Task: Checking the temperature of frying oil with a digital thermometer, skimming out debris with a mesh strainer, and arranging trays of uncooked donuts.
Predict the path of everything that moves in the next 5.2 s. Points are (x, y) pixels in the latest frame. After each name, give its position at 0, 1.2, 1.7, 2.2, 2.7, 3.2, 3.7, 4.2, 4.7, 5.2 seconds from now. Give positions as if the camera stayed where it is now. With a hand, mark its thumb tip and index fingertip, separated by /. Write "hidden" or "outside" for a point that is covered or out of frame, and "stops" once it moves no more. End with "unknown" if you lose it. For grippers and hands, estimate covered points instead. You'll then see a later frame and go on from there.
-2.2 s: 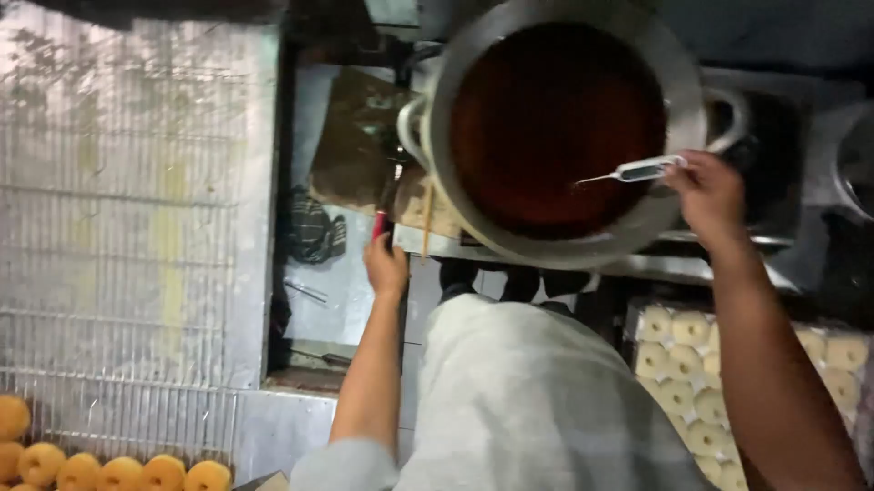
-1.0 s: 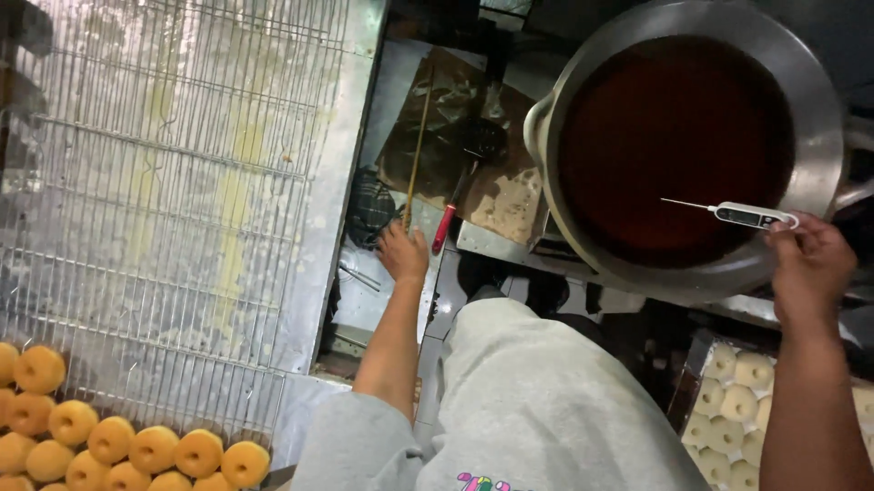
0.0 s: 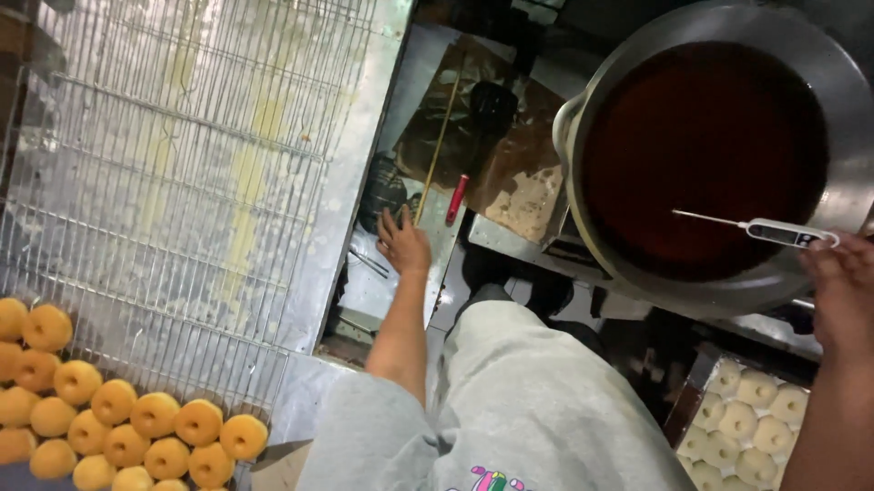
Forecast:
white digital probe thermometer: (778, 233) (796, 221) (790, 215) (791, 224) (811, 237) (857, 234) (861, 159) outside (848, 170) (809, 174)
left hand: (417, 230)/(406, 207) (462, 287)/(463, 283) (476, 278)/(478, 278) (457, 241)/(455, 252) (824, 259)/(853, 225) (862, 246)/(850, 236) outside/(864, 142) outside/(869, 151) outside/(852, 161) (830, 177)/(813, 170)
right hand: (819, 241)/(832, 236) (850, 232)/outside (829, 226)/(840, 215) (819, 236)/(837, 226) (800, 246)/(823, 228) outside outside (767, 444)/(774, 440) (618, 417)/(619, 412) (606, 409)/(606, 404)

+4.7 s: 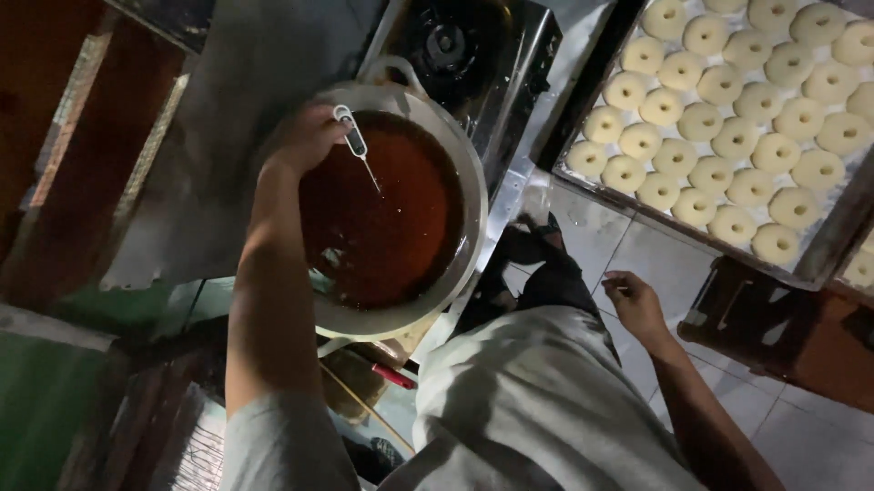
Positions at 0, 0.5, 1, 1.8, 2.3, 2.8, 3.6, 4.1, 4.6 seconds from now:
white digital probe thermometer: (354, 139) (363, 152) (377, 147) (374, 158) (343, 142) (360, 120) (321, 122) (342, 115) (347, 122)
left hand: (352, 130)/(350, 130) (364, 142)/(362, 145) (379, 135)/(377, 134) (377, 144)/(374, 148) (346, 126)/(349, 136) (352, 106)/(355, 120) (316, 101)/(325, 119) (336, 104)/(341, 108) (335, 109)/(338, 119)
right hand: (608, 284)/(607, 276) (594, 298)/(594, 291) (588, 307)/(588, 296) (578, 307)/(575, 301) (585, 307)/(581, 300) (577, 301)/(573, 295) (577, 302)/(574, 295) (574, 302)/(571, 295) (572, 305)/(567, 299)

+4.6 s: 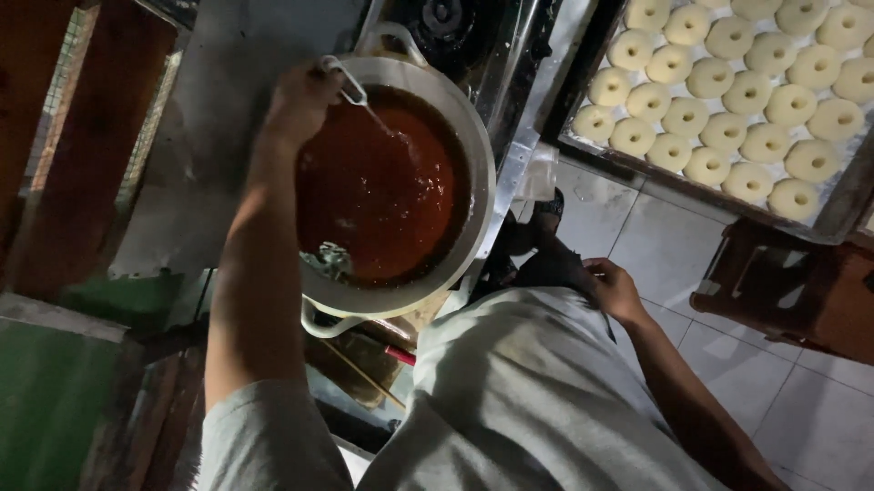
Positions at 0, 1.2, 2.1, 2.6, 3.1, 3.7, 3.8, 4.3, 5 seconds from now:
white digital probe thermometer: (351, 89) (336, 122) (323, 85) (342, 95) (362, 103) (365, 94) (342, 74) (358, 88) (366, 136)
left hand: (338, 74)/(341, 87) (340, 109)/(337, 118) (309, 73)/(313, 79) (332, 85)/(332, 98) (347, 83)/(350, 88) (350, 80)/(354, 94) (326, 61)/(344, 81) (344, 73)/(346, 91) (356, 120)/(360, 117)

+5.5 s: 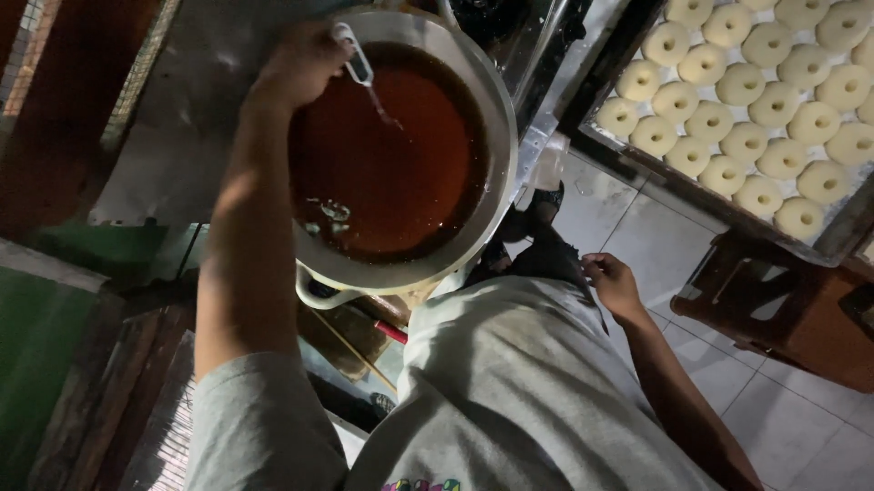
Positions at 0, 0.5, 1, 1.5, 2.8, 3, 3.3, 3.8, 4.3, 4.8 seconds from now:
white digital probe thermometer: (356, 63) (367, 56) (354, 56) (316, 72) (335, 135) (303, 128) (311, 156) (301, 165) (267, 169) (234, 169)
long-handled mesh strainer: hidden hidden hidden hidden outside outside (322, 67) (393, 72) (420, 149) (412, 169)
left hand: (349, 47)/(353, 57) (359, 43)/(360, 38) (339, 41)/(335, 56) (310, 55)/(305, 62) (316, 120)/(319, 135) (293, 114)/(297, 120) (297, 148)/(295, 144) (295, 154)/(293, 150) (254, 160)/(259, 173) (216, 165)/(228, 182)
right hand: (589, 262)/(582, 261) (585, 256)/(578, 256) (582, 254)/(576, 256) (624, 76)/(635, 70) outside outside (492, 8)/outside (526, 28)/(537, 24) (558, 138)/(570, 135) (548, 155)/(561, 170)

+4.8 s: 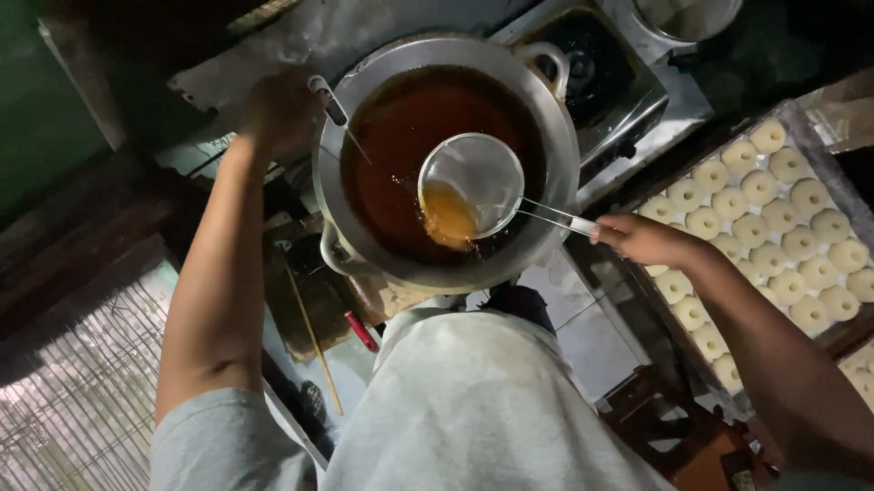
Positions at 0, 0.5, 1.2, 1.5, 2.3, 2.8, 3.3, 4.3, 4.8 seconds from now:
white digital probe thermometer: (332, 106) (389, 126) (390, 90) (392, 86) (394, 88) (397, 90) (390, 92) (396, 96) (398, 94)
long-handled mesh strainer: (471, 187) (513, 137) (531, 141) (530, 144) (528, 147) (529, 151) (523, 148) (521, 132) (522, 132)
left hand: (320, 94)/(319, 114) (383, 112)/(385, 119) (384, 77)/(379, 93) (382, 70)/(374, 91) (389, 74)/(379, 89) (388, 74)/(378, 91) (384, 78)/(379, 90) (390, 80)/(386, 93) (392, 80)/(390, 94)
right hand: (594, 229)/(595, 247) (636, 217)/(625, 230) (639, 229)/(638, 245) (636, 230)/(640, 249) (637, 234)/(627, 247) (638, 242)/(647, 259) (628, 241)/(628, 254) (627, 226)/(615, 232) (627, 231)/(615, 235)

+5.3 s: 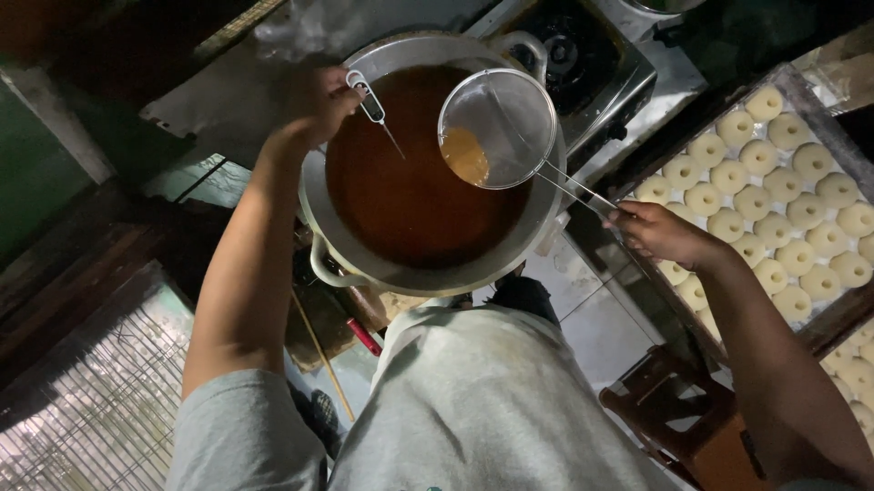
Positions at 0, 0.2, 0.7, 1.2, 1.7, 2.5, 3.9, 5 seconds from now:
white digital probe thermometer: (369, 102) (366, 101) (369, 103) (365, 104) (355, 114) (351, 121) (390, 121) (399, 116)
long-handled mesh strainer: (497, 128) (497, 128) (502, 128) (496, 120) (483, 83) outside outside outside
left hand: (362, 89)/(364, 98) (359, 88)/(362, 97) (361, 89)/(357, 104) (359, 92)/(355, 105) (350, 97)/(344, 103) (338, 121)/(334, 134) (379, 116)/(384, 124) (393, 108)/(384, 104)
right hand: (613, 217)/(604, 229) (610, 219)/(603, 227) (611, 215)/(609, 231) (611, 213)/(600, 218) (596, 180)/(595, 194) (724, 19)/(717, 34) (732, 48)/(733, 44) (731, 71)/(722, 73)

